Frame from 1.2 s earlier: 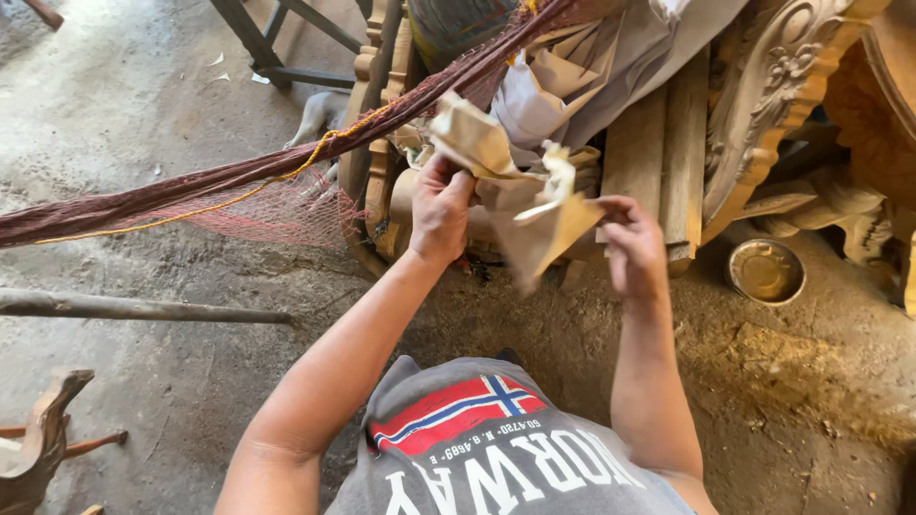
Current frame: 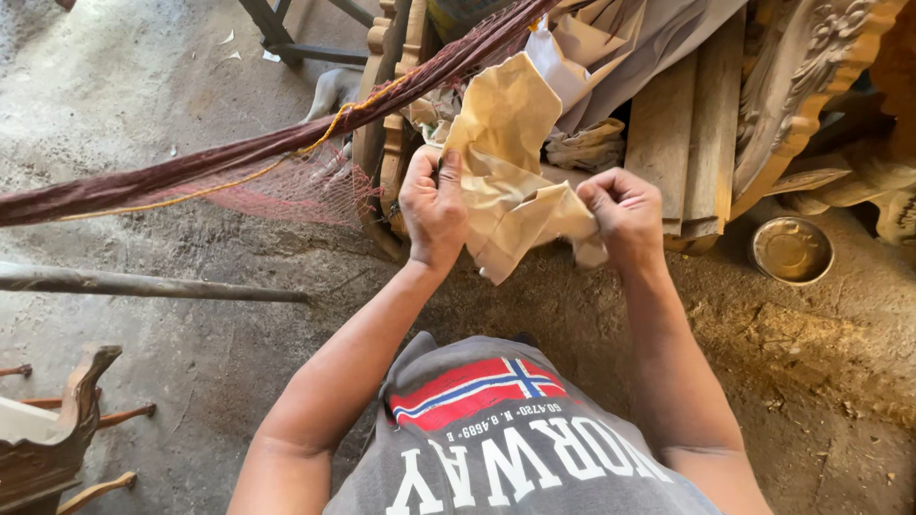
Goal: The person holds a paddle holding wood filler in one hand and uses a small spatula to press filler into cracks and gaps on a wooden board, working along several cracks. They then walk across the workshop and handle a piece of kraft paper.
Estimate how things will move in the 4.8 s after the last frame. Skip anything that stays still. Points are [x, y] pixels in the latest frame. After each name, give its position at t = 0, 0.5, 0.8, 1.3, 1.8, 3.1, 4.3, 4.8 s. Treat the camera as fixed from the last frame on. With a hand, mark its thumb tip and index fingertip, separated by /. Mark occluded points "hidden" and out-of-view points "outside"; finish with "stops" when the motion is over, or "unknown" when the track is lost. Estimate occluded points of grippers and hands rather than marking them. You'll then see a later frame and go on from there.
crumpled sheet of brown kraft paper: [510, 172] [513, 190] [518, 175] [572, 146] [566, 178] [549, 195] [558, 239] [548, 250]
left hand: [450, 151]/[454, 171] [506, 185]/[505, 177] [496, 158]/[498, 152] [542, 209]/[546, 194] [527, 210]/[534, 183] [502, 213]/[511, 211] [538, 190]/[535, 169] [532, 171]/[533, 175]
right hand: [578, 187]/[579, 193] [566, 208]/[577, 203] [586, 202]/[607, 218] [606, 197]/[612, 187] [563, 223]/[571, 201] [587, 156]/[581, 156] [568, 156]/[572, 147] [545, 186]/[549, 160]

